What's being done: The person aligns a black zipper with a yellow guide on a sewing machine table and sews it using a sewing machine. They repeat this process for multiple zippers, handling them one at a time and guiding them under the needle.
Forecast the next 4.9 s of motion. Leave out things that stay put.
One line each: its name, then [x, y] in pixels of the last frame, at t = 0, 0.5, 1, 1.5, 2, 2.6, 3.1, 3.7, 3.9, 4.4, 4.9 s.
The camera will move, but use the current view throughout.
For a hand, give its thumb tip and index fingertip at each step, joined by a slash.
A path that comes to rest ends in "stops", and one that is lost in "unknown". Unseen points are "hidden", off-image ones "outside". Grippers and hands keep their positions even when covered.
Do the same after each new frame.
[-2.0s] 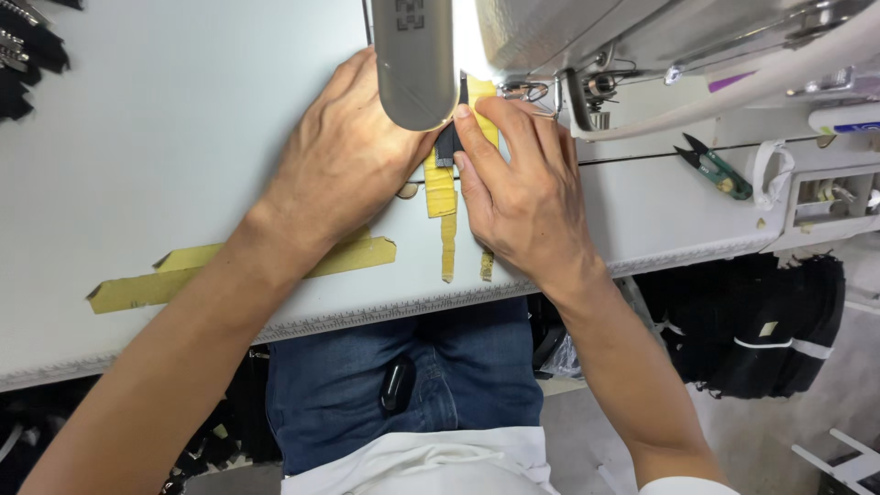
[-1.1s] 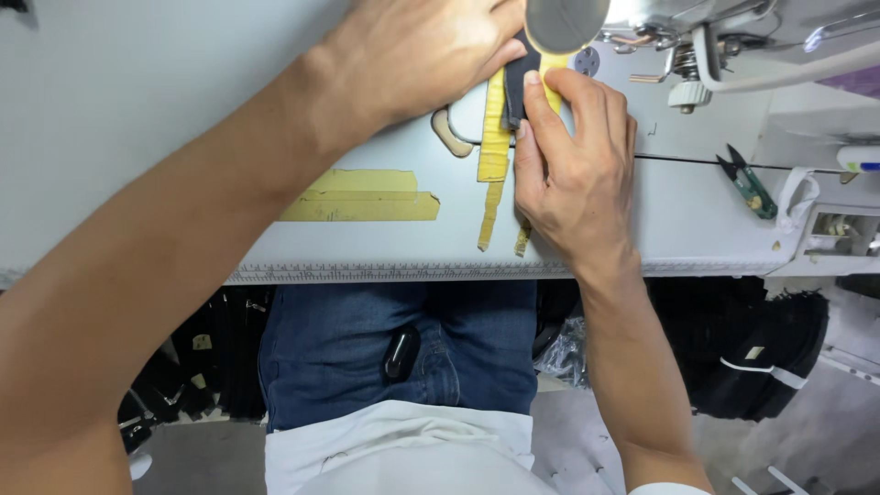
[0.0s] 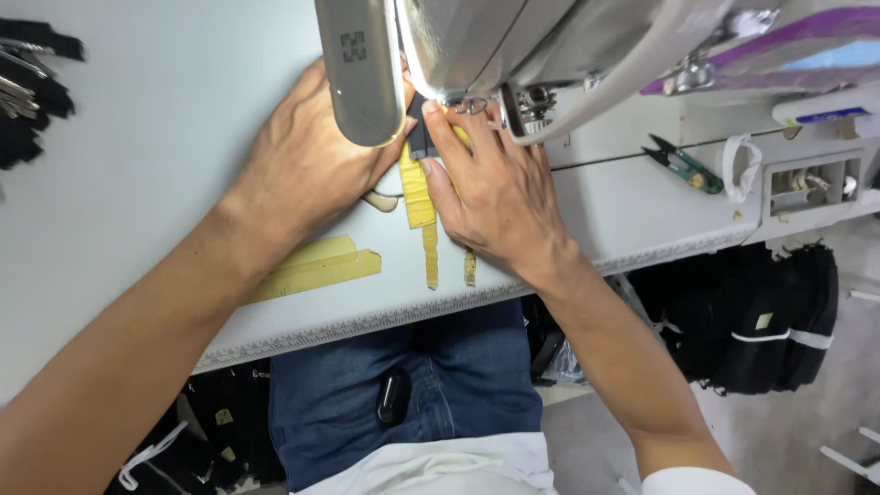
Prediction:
black zipper with fabric strip attached: [417, 117] [424, 107] [425, 119] [423, 106] [425, 97] [426, 99] [418, 100] [426, 87] [427, 85] outside [233, 198]
left hand: [406, 114]/[410, 84] [415, 125]/[421, 90] [415, 125]/[419, 90] [408, 111]/[412, 86] [400, 116]/[394, 91] [398, 115]/[410, 89] [398, 127]/[417, 95] [393, 124]/[394, 92] [406, 117]/[395, 96] [365, 33]/[363, 38] [263, 315]/[258, 296]
right hand: [426, 157]/[430, 104] [433, 156]/[432, 108] [434, 156]/[430, 111] [434, 160]/[433, 103] [436, 159]/[431, 112] [437, 156]/[430, 113] [435, 155]/[431, 111] [437, 159]/[440, 119] [439, 155]/[443, 121] [428, 159]/[432, 129] [433, 163]/[434, 133]

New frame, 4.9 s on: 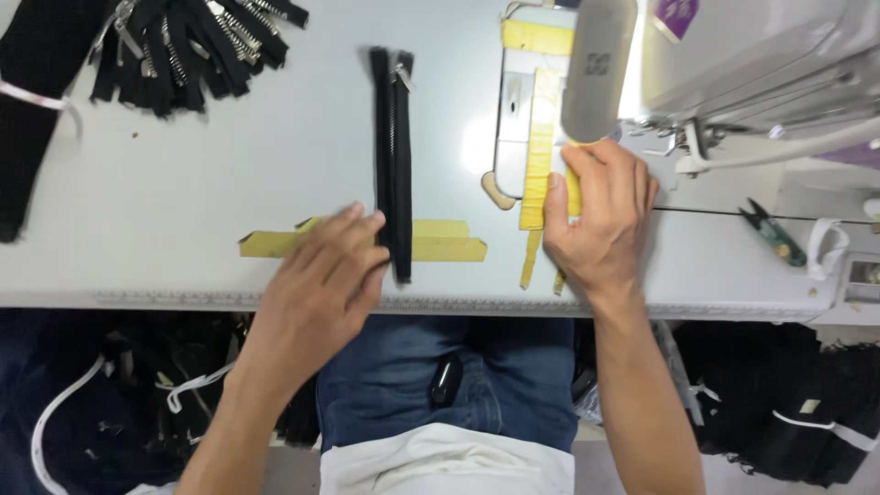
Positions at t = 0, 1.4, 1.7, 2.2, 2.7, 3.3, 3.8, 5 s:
black zipper with fabric strip attached: [393, 165] [391, 219] [389, 233] [394, 236] [389, 234] [385, 230] [391, 237] [391, 235]
left hand: [385, 270]/[387, 252] [432, 268]/[423, 239] [426, 264]/[412, 227] [422, 268]/[409, 228] [446, 243]/[436, 207] [421, 220]/[424, 206] [429, 207]/[419, 225] [303, 234]/[299, 247]
right hand: [561, 177]/[566, 153] [463, 186]/[476, 165] [491, 199]/[487, 185] [458, 207]/[460, 208] [466, 206]/[463, 204] [464, 199]/[465, 189] [468, 201]/[469, 192] [474, 199]/[471, 193]

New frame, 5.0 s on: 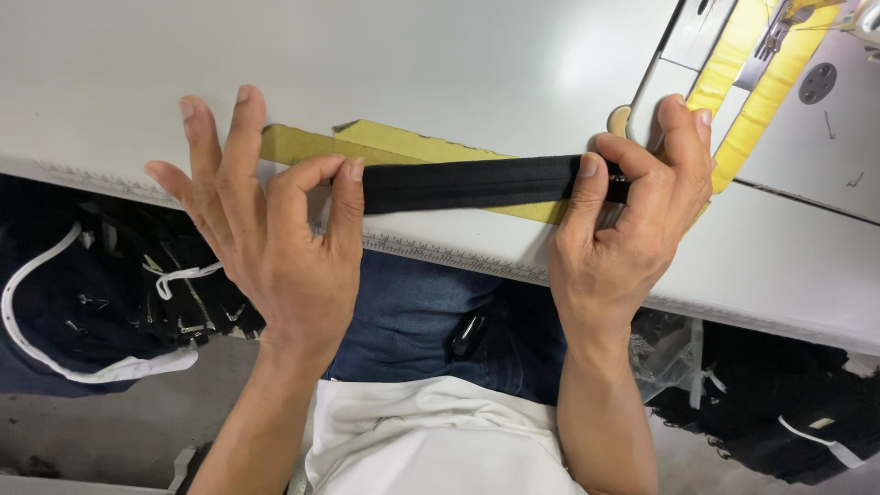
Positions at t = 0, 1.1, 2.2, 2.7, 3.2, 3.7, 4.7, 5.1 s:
black zipper with fabric strip attached: [474, 183] [253, 331] hidden hidden hidden hidden hidden hidden
black zipper with silver teeth: hidden hidden outside outside [622, 132] [610, 171] [600, 133] [606, 119]
left hand: [353, 158]/[341, 170] [267, 333]/[269, 317] outside outside [595, 279]/[597, 203] [600, 127]/[616, 151] [576, 198]/[586, 152] [351, 144]/[322, 81]
right hand: [606, 157]/[601, 145] [265, 334]/[251, 319] [667, 328]/[661, 303] [653, 289]/[649, 271] [649, 291]/[680, 252] [729, 232]/[721, 221] [658, 181]/[641, 147] [640, 247]/[662, 227]

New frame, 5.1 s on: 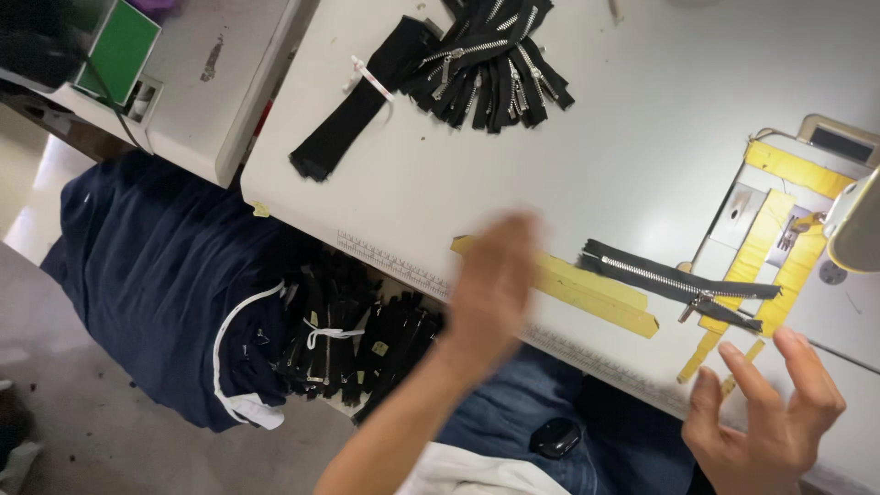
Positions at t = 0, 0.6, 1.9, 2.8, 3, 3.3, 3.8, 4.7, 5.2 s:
black fabric strip: hidden [355, 108] [589, 408] [587, 316] [592, 317] [592, 316] [597, 316] stops
left hand: [529, 253]/[531, 222] [347, 129]/[331, 124] [535, 375]/[566, 362] [542, 303]/[537, 295] [544, 296]/[530, 297] [542, 291]/[526, 293] [543, 290]/[527, 294] [543, 288]/[525, 291] [534, 288]/[556, 299]
right hand: [706, 361]/[721, 345] [652, 316]/[652, 304] unknown

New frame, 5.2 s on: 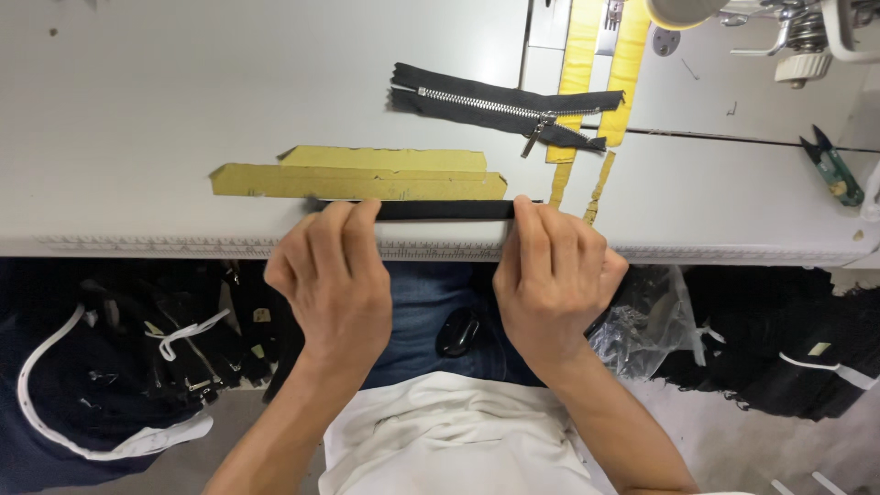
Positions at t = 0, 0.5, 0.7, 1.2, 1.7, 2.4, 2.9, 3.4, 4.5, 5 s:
left hand: [340, 206]/[370, 209] [350, 225]/[384, 219] [351, 228]/[380, 220] [362, 214]/[380, 215] [449, 264]/[428, 211] [456, 255]/[436, 211] [419, 250]/[396, 209] [343, 240]/[318, 194] [433, 253]/[439, 215] [369, 240]/[355, 197]
right hand: [528, 213]/[518, 203] [511, 249]/[469, 214] [498, 248]/[465, 211] [496, 248]/[463, 213] [507, 246]/[474, 212] [527, 239]/[525, 211] [525, 244]/[514, 209] [528, 249]/[517, 210] [509, 250]/[471, 204] [513, 247]/[474, 204]

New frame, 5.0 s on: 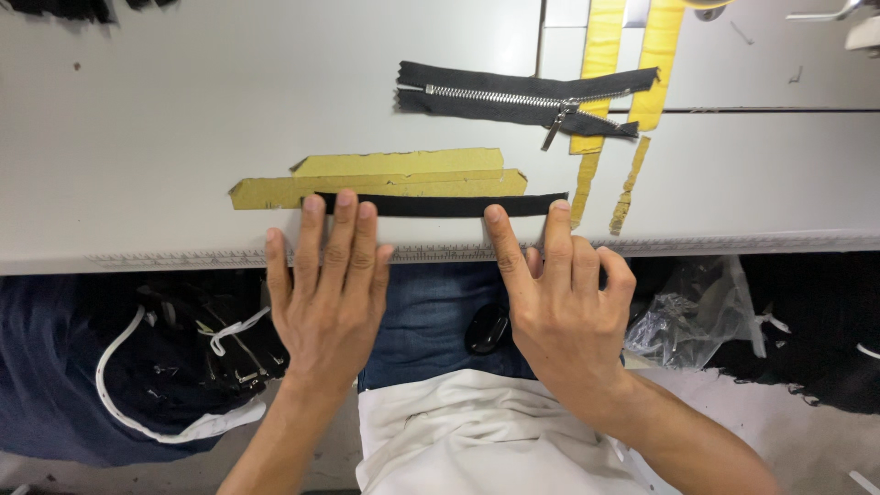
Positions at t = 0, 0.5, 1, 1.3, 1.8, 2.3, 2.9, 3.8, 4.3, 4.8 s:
black fabric strip: [435, 206] [439, 204] [481, 207] [524, 180] [413, 147] [419, 145] outside [441, 40] stops
left hand: [387, 246]/[369, 204] [523, 223]/[516, 191] [537, 196]/[541, 200] [556, 184]/[567, 159] [585, 95]/[558, 103] [533, 107]/[562, 108] [538, 53]/[558, 73] [579, 81]/[581, 92] [599, 65]/[583, 83] [579, 63]/[564, 96]
right hand: [536, 250]/[491, 207] [554, 261]/[549, 234] [585, 214]/[573, 190] [618, 175]/[614, 160] [657, 89]/[670, 41] [661, 93]/[666, 52] [642, 92]/[656, 87] [646, 104]/[661, 80] [644, 109]/[691, 83] [652, 99]/[691, 84]

